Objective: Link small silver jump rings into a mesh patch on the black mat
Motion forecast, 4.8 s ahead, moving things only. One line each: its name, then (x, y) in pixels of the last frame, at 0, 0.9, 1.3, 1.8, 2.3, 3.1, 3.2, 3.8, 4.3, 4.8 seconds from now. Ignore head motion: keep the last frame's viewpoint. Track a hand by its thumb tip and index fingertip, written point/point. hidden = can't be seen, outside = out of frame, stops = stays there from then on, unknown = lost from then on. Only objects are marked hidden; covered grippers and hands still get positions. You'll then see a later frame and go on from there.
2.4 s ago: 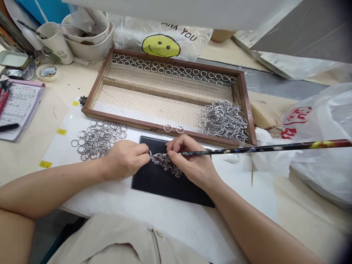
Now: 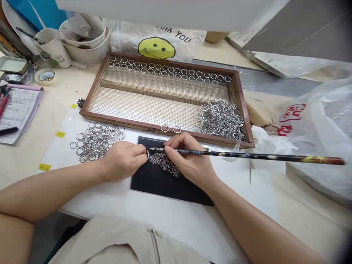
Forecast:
long black patterned picker pencil: (247, 155) (234, 141) (244, 145) (248, 143) (250, 138) (242, 144) (241, 144) (249, 147) (245, 150) (246, 151)
right hand: (166, 146)/(174, 152) (174, 146)/(182, 151) (172, 149)/(181, 154) (175, 146)/(183, 152) (171, 145)/(182, 150) (167, 148)/(176, 156) (166, 148)/(176, 156) (174, 146)/(182, 152) (172, 149)/(181, 155) (172, 149)/(180, 157)

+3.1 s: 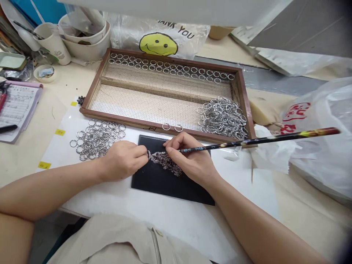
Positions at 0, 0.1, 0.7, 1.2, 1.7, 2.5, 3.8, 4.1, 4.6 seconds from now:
long black patterned picker pencil: (246, 143) (245, 143) (254, 145) (249, 149) (251, 150) (252, 148) (248, 142) (245, 143) (242, 139)
right hand: (168, 146)/(178, 155) (167, 146)/(177, 155) (176, 145)/(184, 151) (174, 147)/(183, 154) (173, 148)/(182, 155) (174, 146)/(183, 153) (168, 146)/(179, 153) (166, 149)/(175, 155) (169, 145)/(179, 151)

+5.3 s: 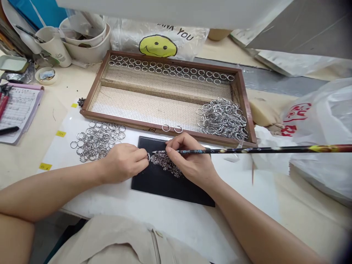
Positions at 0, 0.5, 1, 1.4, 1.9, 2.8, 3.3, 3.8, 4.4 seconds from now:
long black patterned picker pencil: (253, 150) (254, 152) (254, 150) (256, 146) (257, 143) (255, 177) (248, 159) (246, 165) (246, 167)
right hand: (167, 148)/(176, 153) (167, 149)/(176, 154) (167, 149)/(177, 154) (170, 145)/(179, 153) (172, 142)/(180, 149) (171, 149)/(175, 150) (177, 148)/(183, 152) (173, 155)/(180, 159) (172, 156)/(180, 160)

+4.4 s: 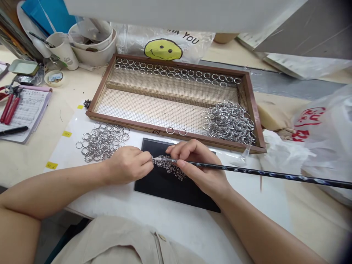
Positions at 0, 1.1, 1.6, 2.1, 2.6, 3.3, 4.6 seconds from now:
long black patterned picker pencil: (255, 172) (256, 177) (256, 181) (261, 162) (259, 164) (253, 155) (241, 151)
right hand: (177, 158)/(185, 163) (175, 160)/(183, 164) (175, 162)/(184, 166) (174, 156)/(182, 160) (172, 158)/(179, 162) (177, 152)/(186, 156) (176, 151)/(184, 156)

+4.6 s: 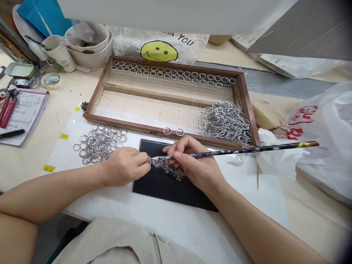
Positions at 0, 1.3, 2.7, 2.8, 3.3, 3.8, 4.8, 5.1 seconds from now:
long black patterned picker pencil: (235, 151) (241, 153) (241, 153) (241, 153) (245, 154) (258, 153) (248, 151) (235, 152)

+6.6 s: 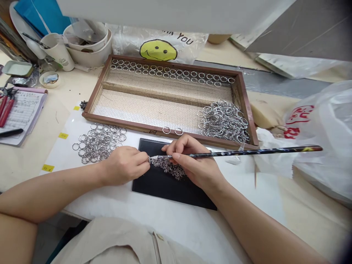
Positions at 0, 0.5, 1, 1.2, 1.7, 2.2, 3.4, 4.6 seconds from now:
long black patterned picker pencil: (237, 153) (237, 152) (239, 152) (242, 152) (256, 158) (257, 156) (252, 163) (252, 166)

